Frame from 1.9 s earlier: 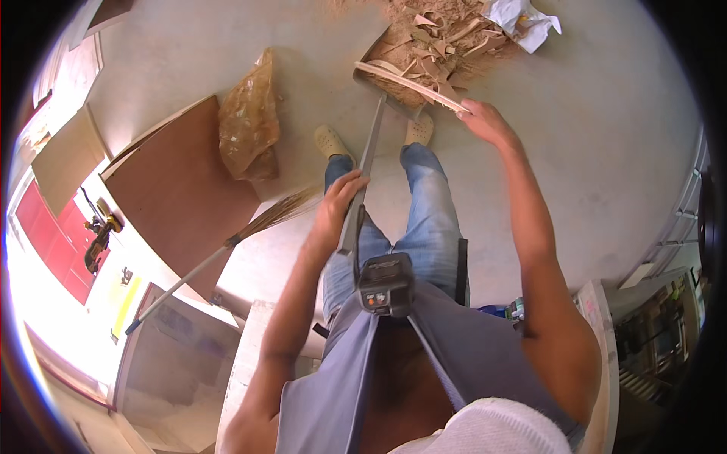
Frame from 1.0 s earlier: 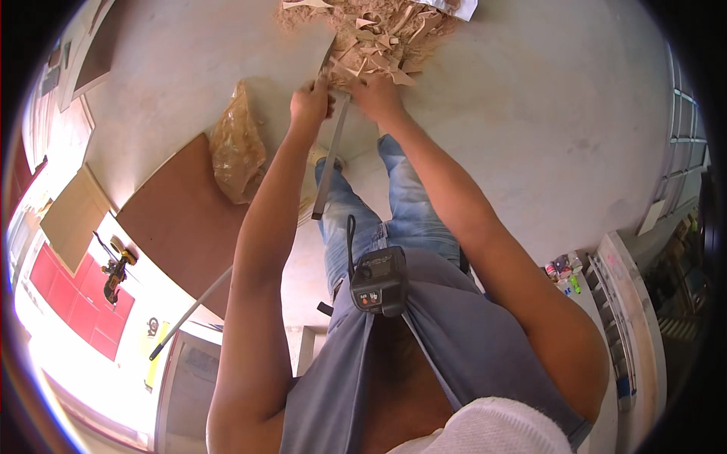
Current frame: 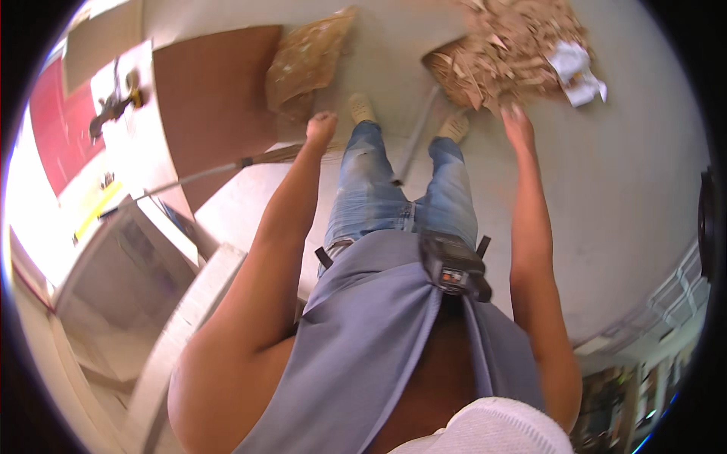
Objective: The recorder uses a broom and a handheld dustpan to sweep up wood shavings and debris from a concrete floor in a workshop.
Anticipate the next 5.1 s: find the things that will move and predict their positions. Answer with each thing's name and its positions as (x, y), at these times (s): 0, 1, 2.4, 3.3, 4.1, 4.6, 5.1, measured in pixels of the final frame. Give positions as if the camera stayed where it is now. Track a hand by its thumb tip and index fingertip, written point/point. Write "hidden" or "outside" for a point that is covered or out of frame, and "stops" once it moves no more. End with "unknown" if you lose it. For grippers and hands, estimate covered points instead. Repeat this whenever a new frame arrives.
translucent yellowish plastic bag: (307, 62) (307, 62) (310, 64) (228, 71) (292, 20) (293, 6) (296, 25)
left hand: (335, 115)/(332, 115) (282, 131)/(288, 132) (257, 94)/(262, 95) (184, 136)/(197, 121) (233, 53)/(220, 60) (212, 40)/(222, 38) (220, 44)/(230, 41)
right hand: (502, 107)/(513, 104) (344, 51)/(354, 45) (306, 57)/(342, 43) (195, 62)/(199, 58) (277, 9)/(283, 2) (251, 2)/outside (281, 21)/(286, 19)

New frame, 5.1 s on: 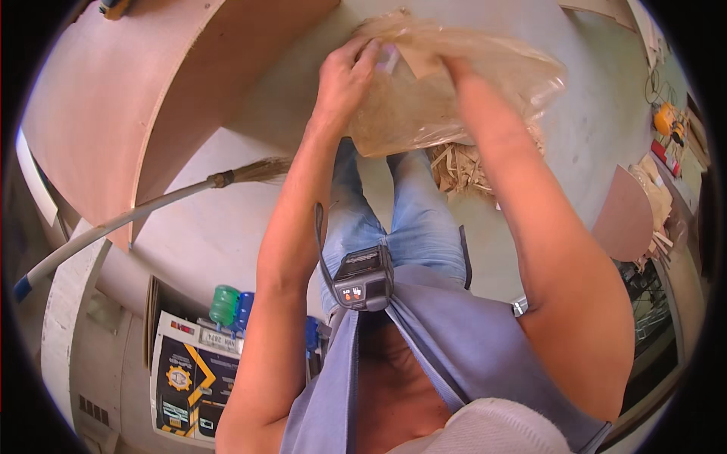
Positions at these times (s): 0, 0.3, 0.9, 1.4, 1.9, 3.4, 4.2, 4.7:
translucent yellowish plastic bag: (437, 93) (464, 66) (443, 49) (458, 77) (460, 86) (441, 80) (433, 91) (432, 95)
flat plywood offcut: (420, 61) (404, 49) (408, 43) (412, 37) (423, 56) (423, 79) (423, 79) hidden
left hand: (377, 40)/(377, 40) (392, 22)/(392, 22) (399, 8)/(399, 13) (388, 6)/(393, 13) (384, 31)/(381, 36) (386, 43)/(379, 44) (325, 73)/(327, 74) (371, 63)/(356, 45)
right hand: (401, 40)/(396, 33) (411, 53)/(420, 42) (385, 59)/(388, 46) (428, 53)/(425, 39) (466, 46)/(459, 39) (480, 96)/(494, 102) (498, 115)/(497, 118) (480, 122)/(491, 118)

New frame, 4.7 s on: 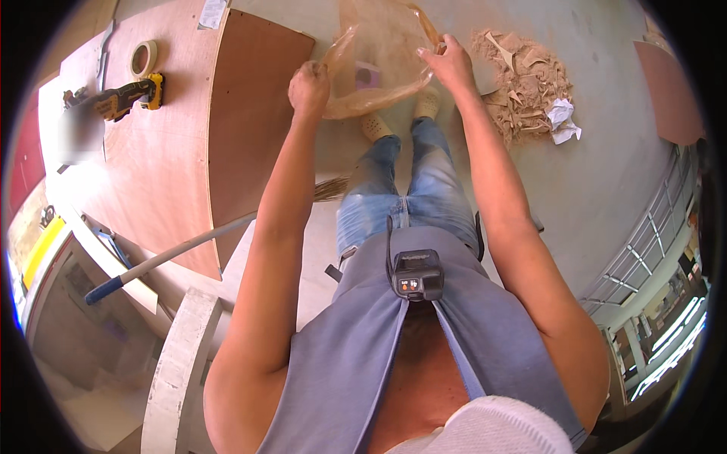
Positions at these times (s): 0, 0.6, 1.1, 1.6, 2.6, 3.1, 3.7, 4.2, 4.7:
long-handled metal dustpan: (495, 116) (495, 116) (495, 116) (500, 136) (564, 195) (570, 207) (583, 228) (576, 260) (562, 260)
translucent yellowish plastic bag: (378, 59) (426, 72) (470, 83) (474, 84) (466, 95) (463, 89) (479, 113) (473, 129) (458, 132)
left hand: (325, 66)/(312, 62) (344, 38)/(357, 44) (407, 54)/(419, 61) (433, 58)/(437, 65) (456, 82)/(443, 79) (508, 101)/(497, 95) (495, 156)/(490, 142) (551, 137)/(548, 119) (538, 136)/(535, 118)
right hand: (424, 52)/(436, 45) (495, 76)/(499, 74) (457, 175)/(474, 169) (526, 178)/(519, 180) (619, 351)/(606, 348) (654, 350)/(641, 347) (673, 344)/(656, 346) unknown

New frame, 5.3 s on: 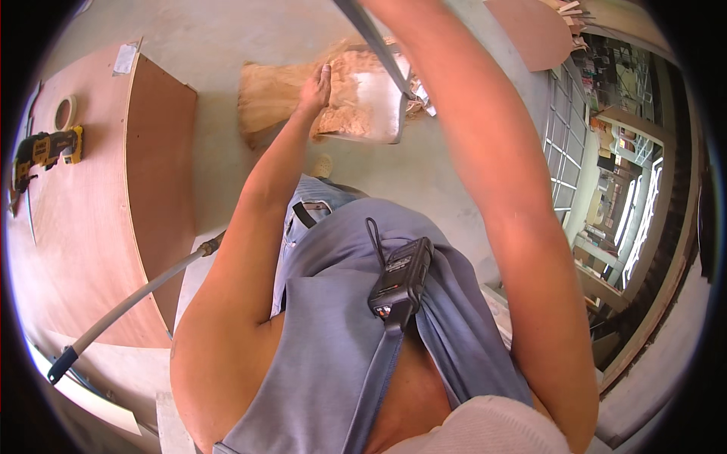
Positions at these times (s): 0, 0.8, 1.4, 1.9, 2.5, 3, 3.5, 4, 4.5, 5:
long-handled metal dustpan: (369, 100) (354, 87) (420, 114) (415, 134) (400, 166) (404, 182) (410, 161) (416, 132) (437, 74) (437, 75)
translucent yellowish plastic bag: (276, 100) (261, 97) (302, 74) (223, 114) (243, 100) (257, 98) (255, 88) stops
left hand: (328, 66)/(326, 64) (300, 59)/(297, 63) (253, 72)/(263, 72) (158, 151)/(158, 150) (204, 162)/(177, 179) (264, 136)/(236, 131) (316, 129)/(305, 131) (316, 89)/(308, 94) (341, 74)/(327, 75) (331, 73)/(314, 71)
right hand: outside outside (614, 104)/(612, 128) (529, 133)/(524, 145) (445, 180)/(442, 182) (444, 191)/(441, 199) (455, 177)/(450, 188) (447, 130)/(446, 137) (449, 88)/(450, 93) (434, 135)/(437, 133)

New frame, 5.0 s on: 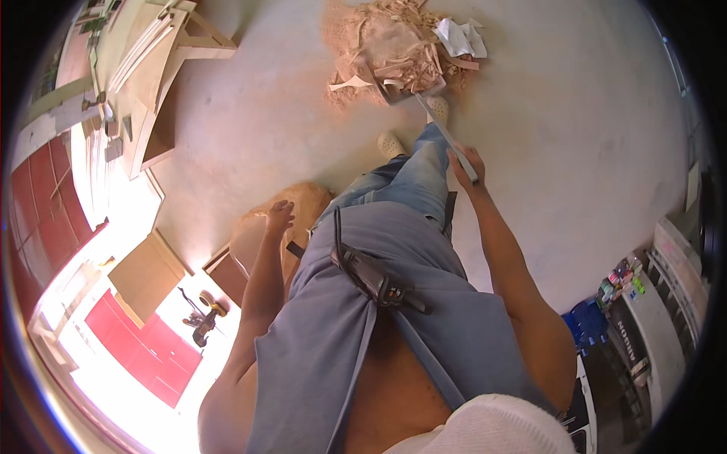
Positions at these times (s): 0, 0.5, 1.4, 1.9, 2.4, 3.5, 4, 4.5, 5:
long-handled metal dustpan: (403, 70) (398, 85) (397, 163) (313, 245) (296, 264) (303, 261) (280, 268) (266, 282) (323, 208)
translucent yellowish plastic bag: (267, 221) (267, 221) (267, 221) (267, 221) (286, 185) (297, 216) (305, 195) (296, 218) (307, 239)
left hand: (292, 202)/(288, 200) (332, 162)/(321, 152) (609, 222)/(593, 174) (242, 266)/(235, 275) (262, 234)/(266, 226) (264, 241)/(265, 224) (250, 249)/(254, 235) (248, 288)/(256, 277) (251, 240)/(257, 230)
right hand: (452, 153)/(458, 144) (422, 50)/(424, 54) (454, 148)/(471, 114) (354, 181)/(399, 199) (260, 194)/(316, 193) (223, 248)/(242, 229) (204, 255)/(219, 229) (129, 208)/(140, 205) (294, 133)/(329, 137)

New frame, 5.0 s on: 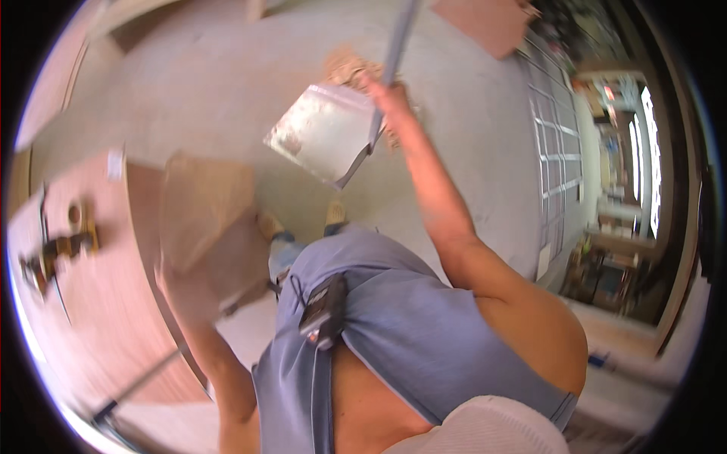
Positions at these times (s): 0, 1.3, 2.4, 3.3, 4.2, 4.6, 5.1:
long-handled metal dustpan: (327, 134) (422, 187) (409, 155) (377, 83) (388, 92) (415, 89) (386, 112)
translucent yellowish plastic bag: (207, 216) (175, 229) stops
left hand: (199, 160)/(200, 160) (268, 188)/(269, 194) (317, 194)/(312, 200) (292, 154)/(286, 159) (337, 179)/(328, 183) (346, 225)/(338, 229) (459, 97)/(443, 73)
right hand: (364, 78)/(375, 92) (457, 178)/(454, 186) (440, 167)/(440, 172) (395, 81)/(396, 84) (402, 97)/(400, 98) (434, 57)/(438, 66) (508, 52)/(505, 66)

